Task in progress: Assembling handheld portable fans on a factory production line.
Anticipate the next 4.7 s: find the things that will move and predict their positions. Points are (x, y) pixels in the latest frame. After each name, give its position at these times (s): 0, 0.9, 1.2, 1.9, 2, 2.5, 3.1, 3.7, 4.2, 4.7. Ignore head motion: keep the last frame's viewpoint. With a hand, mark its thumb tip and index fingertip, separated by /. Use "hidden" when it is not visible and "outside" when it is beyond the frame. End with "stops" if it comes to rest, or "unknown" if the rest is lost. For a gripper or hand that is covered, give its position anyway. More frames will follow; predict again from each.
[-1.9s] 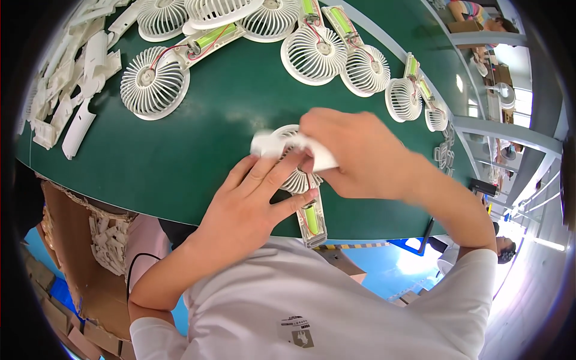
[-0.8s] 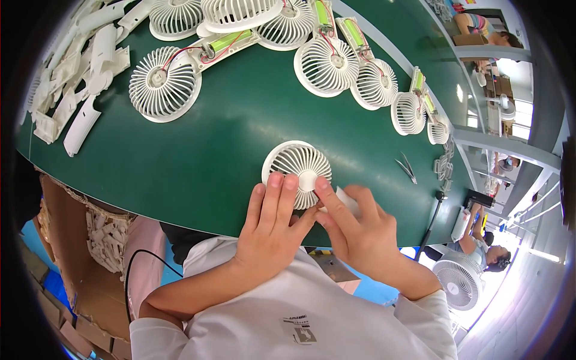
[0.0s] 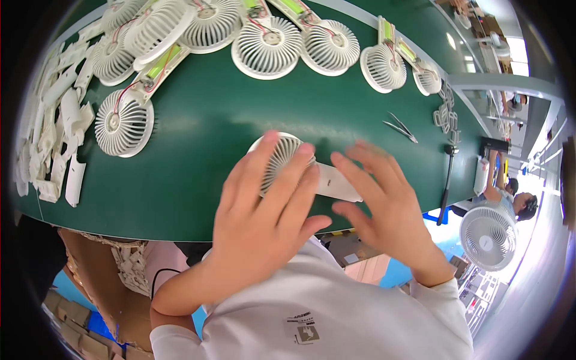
white handheld fan body: (297, 171) (290, 164) (292, 179) (294, 199) (292, 194) (291, 179) (289, 179) (288, 182) (291, 174) (282, 186)
white plastic handle cover: (331, 182) (319, 180) (320, 187) (322, 201) (325, 201) (312, 192) (307, 192) (309, 195) (311, 193) (303, 197)
small mallet with black handle: (447, 178) (447, 178) (447, 178) (447, 178) (447, 178) (450, 181) (371, 215) (351, 188) (436, 187) (437, 189)
left hand: (318, 214)/(306, 177) (298, 190)/(312, 168) (300, 203)/(300, 131) (291, 223)/(300, 169) (284, 212)/(295, 151) (286, 166)/(299, 146) (285, 153)/(301, 148) (287, 154)/(302, 148) (296, 176)/(301, 151) (281, 170)/(294, 157)
right hand: (336, 213)/(335, 164) (320, 195)/(321, 167) (317, 204)/(320, 177) (320, 213)/(325, 186) (378, 179)/(388, 154) (450, 158)/(452, 163) (367, 210)/(347, 193) (356, 189)/(335, 169) (443, 161)/(436, 162) (351, 191)/(355, 158)

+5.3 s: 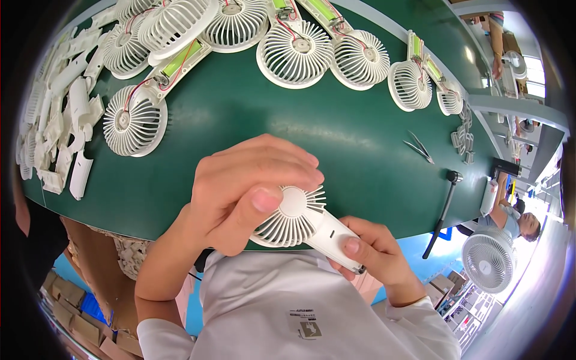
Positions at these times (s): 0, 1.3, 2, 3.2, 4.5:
white handheld fan body: (301, 220) (301, 160) (257, 160) (317, 180) (312, 172)
white plastic handle cover: (333, 237) (347, 159) (291, 215) (346, 215) (328, 197)
small mallet with black handle: (445, 209) (445, 209) (445, 209) (445, 209) (384, 210)
left hand: (273, 192)/(309, 181) (329, 200)/(303, 113) (151, 77)/(258, 39) (316, 229)/(301, 101) (309, 143)/(321, 120)
right hand: (346, 241)/(324, 245) (339, 183)/(339, 143) (300, 254)/(274, 241) (338, 238)/(342, 205) (387, 206)/(372, 187)

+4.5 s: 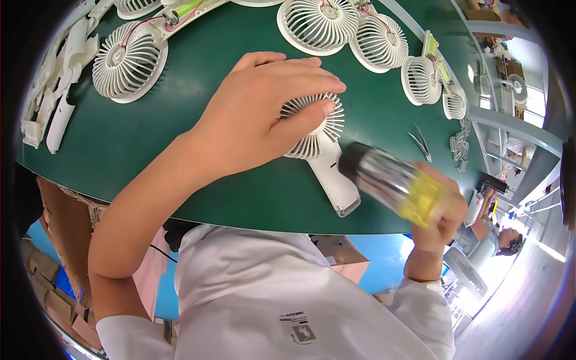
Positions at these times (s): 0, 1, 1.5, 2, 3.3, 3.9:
white handheld fan body: (318, 144) (317, 141) (319, 141) (321, 141) (447, 117) (441, 115)
white plastic handle cover: (332, 174) (331, 172) (336, 179) (330, 173) (472, 202) (461, 231)
small mallet with black handle: (400, 189) (399, 178) (378, 161) (443, 212) (435, 216) (435, 216)
left hand: (319, 111)/(335, 90) (316, 107)/(334, 87) (314, 105)/(330, 86) (329, 126)/(339, 89) (320, 199)/(359, 51) (317, 212)/(353, 57)
right hand: (393, 190)/(383, 166) (392, 182)/(379, 160) (389, 178)/(384, 162) (443, 207)/(444, 206) (353, 253)/(346, 212) (353, 257)/(321, 230)

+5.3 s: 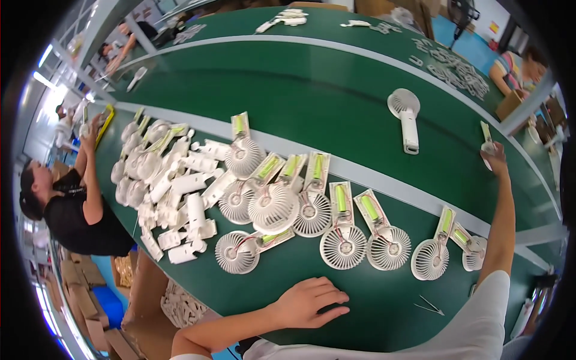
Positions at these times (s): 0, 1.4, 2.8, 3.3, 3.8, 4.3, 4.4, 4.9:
white handheld fan body: (488, 148) (335, 316) (324, 315) (313, 314) (315, 313) (309, 313) (312, 314) (317, 317)
gray plastic loop clip: hidden hidden (371, 308) (355, 321) (353, 323) (351, 328) (350, 328) (348, 333)
left hand: (345, 309)/(347, 298) (340, 306)/(347, 291) (292, 305)/(311, 290) (286, 305)/(306, 294) (288, 310)/(307, 298) (289, 309)/(306, 296) (291, 307)/(309, 297) (212, 180)/(206, 170)
right hand: (482, 153)/(495, 143) (463, 301)/(477, 300) (384, 316)/(380, 310) (349, 329)/(355, 310) (358, 326)/(353, 318) (350, 314)/(343, 308) (352, 314)/(346, 308) (366, 314)/(364, 312)

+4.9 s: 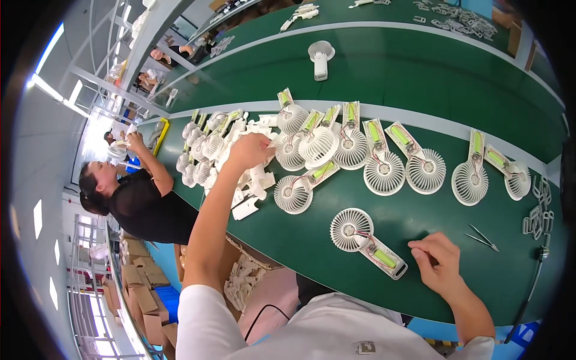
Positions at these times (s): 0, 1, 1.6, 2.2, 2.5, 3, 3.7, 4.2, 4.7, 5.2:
white handheld fan body: (363, 240) (363, 240) (387, 254) stops
gray plastic loop clip: (400, 271) hidden (405, 297) (403, 299) (403, 299) (399, 307) (398, 305) hidden hidden hidden
white plastic handle cover: hidden (384, 255) (439, 272) (425, 275) (426, 265) (434, 245) (421, 272) (410, 270) (418, 265) (415, 269)
left hand: (269, 146)/(264, 140) (360, 244)/(366, 238) (382, 270)/(384, 252) (381, 267)/(384, 253) (381, 266)/(385, 253) (378, 279)/(397, 268) (382, 276)/(389, 259) (384, 269)/(384, 261) stops
right hand: (416, 249)/(414, 245) (426, 265)/(403, 251) (408, 286)/(421, 273) (409, 271)/(411, 268) (406, 270)/(407, 264) (409, 265)/(414, 259) (395, 283)/(406, 272) (396, 272)/(404, 268) stops

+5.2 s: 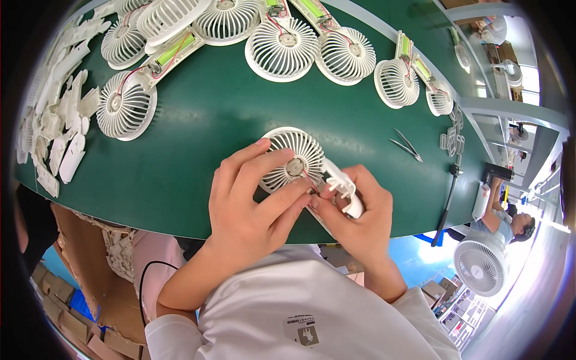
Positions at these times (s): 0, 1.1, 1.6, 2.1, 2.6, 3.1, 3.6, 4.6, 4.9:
white handheld fan body: (300, 176) (306, 187) (305, 182) (298, 182) (293, 184) (294, 187) (291, 184) (284, 229) (293, 219)
white plastic handle cover: (343, 189) (319, 173) (329, 139) (338, 194) (324, 205) (322, 200) (316, 201) (313, 229) (328, 232)
left hand: (297, 196)/(300, 184) (297, 211)/(322, 200) (294, 214)/(317, 203) (299, 213)/(311, 195) (296, 218)/(297, 199) (302, 216)/(313, 192) (299, 208)/(310, 190) (281, 247)/(274, 200) (288, 245)/(282, 174)
right hand: (316, 199)/(328, 188) (323, 155)/(320, 140) (326, 168)/(327, 116) (323, 216)/(312, 184) (312, 237)/(303, 185) (322, 226)/(332, 188) (318, 218)/(323, 190) (315, 238)/(326, 214) (325, 249)/(335, 220)

